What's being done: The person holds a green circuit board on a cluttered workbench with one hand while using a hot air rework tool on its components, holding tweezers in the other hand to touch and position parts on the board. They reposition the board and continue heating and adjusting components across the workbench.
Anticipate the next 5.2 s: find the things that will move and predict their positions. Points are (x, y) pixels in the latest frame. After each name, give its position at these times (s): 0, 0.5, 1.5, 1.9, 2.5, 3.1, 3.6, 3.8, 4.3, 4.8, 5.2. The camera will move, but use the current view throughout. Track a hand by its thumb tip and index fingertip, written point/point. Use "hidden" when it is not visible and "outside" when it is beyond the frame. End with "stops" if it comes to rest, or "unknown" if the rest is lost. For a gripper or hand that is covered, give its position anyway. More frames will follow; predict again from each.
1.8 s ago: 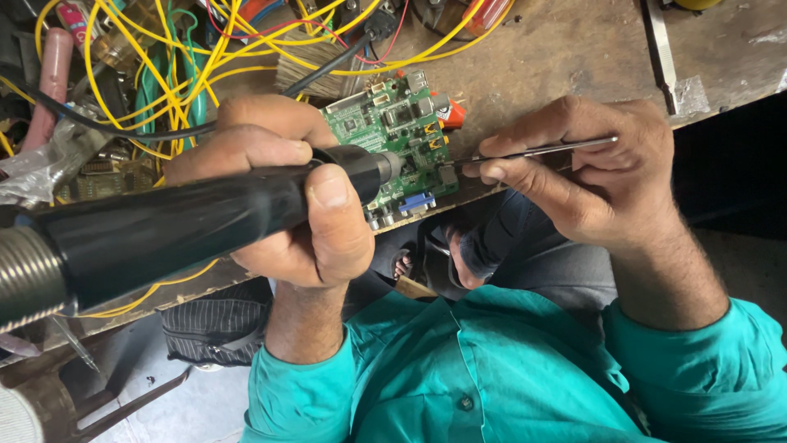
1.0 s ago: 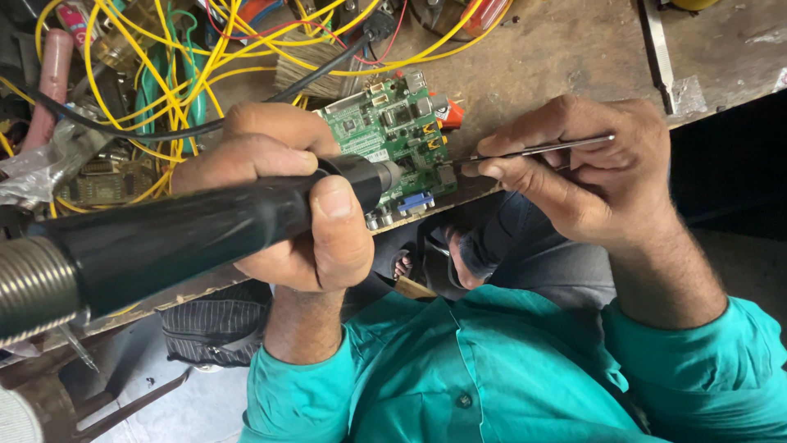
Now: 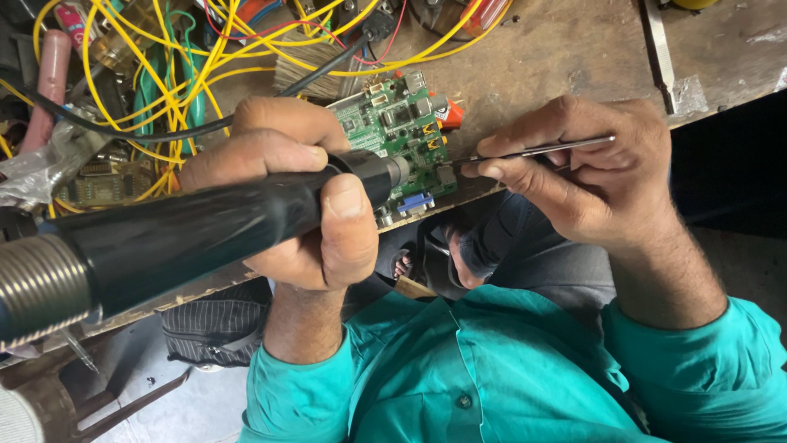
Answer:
black hot air rework gun: (207, 228) (200, 223) (192, 234) (198, 230) (204, 227) (202, 228) (203, 224) (191, 224) (220, 222) (235, 215) (228, 220)
metal tweezers: (529, 151) (527, 151) (527, 151) (528, 151) (529, 151) (547, 139) (553, 140) (551, 139) (559, 124) (541, 107) (539, 103)
left hand: (356, 185)/(281, 155) (351, 180)/(278, 151) (340, 184)/(272, 157) (349, 185)/(277, 154) (354, 184)/(283, 153) (352, 184)/(281, 153) (352, 182)/(277, 151) (342, 178)/(271, 148) (318, 186)/(253, 160) (328, 185)/(268, 163) (324, 184)/(260, 165)
right hand: (496, 165)/(498, 147) (496, 164)/(499, 147) (495, 164)/(499, 148) (497, 163)/(498, 146) (498, 163)/(501, 145) (508, 158)/(520, 130) (511, 157)/(524, 129) (511, 157)/(525, 129) (541, 123)/(561, 107) (594, 102)/(610, 86) (679, 104)/(698, 97)

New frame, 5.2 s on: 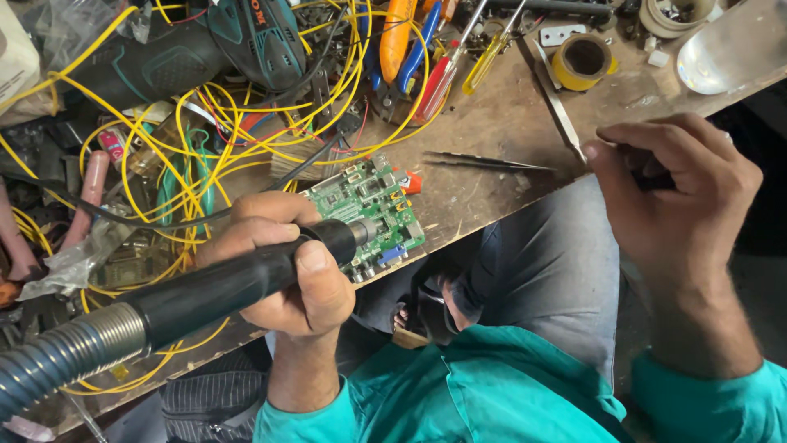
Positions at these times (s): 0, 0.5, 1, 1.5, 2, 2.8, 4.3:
black hot air rework gun: (236, 279) (235, 285) (239, 282) (234, 281) (226, 288) (225, 286) (263, 324)
metal tweezers: (491, 162) (491, 162) (491, 162) (488, 160) (533, 181) (490, 228) (478, 248)
left hand: (316, 241)/(262, 232) (316, 249)/(264, 237) (324, 247)/(271, 230) (318, 241)/(265, 230) (314, 243)/(260, 231) (328, 246)/(273, 228) (356, 279)/(286, 253)
right hand: (600, 149)/(611, 142) (607, 183)/(608, 175) (554, 206)/(558, 189) (502, 170)/(500, 140) (528, 189)/(531, 170) (475, 237)/(482, 214) (446, 248)/(450, 234)

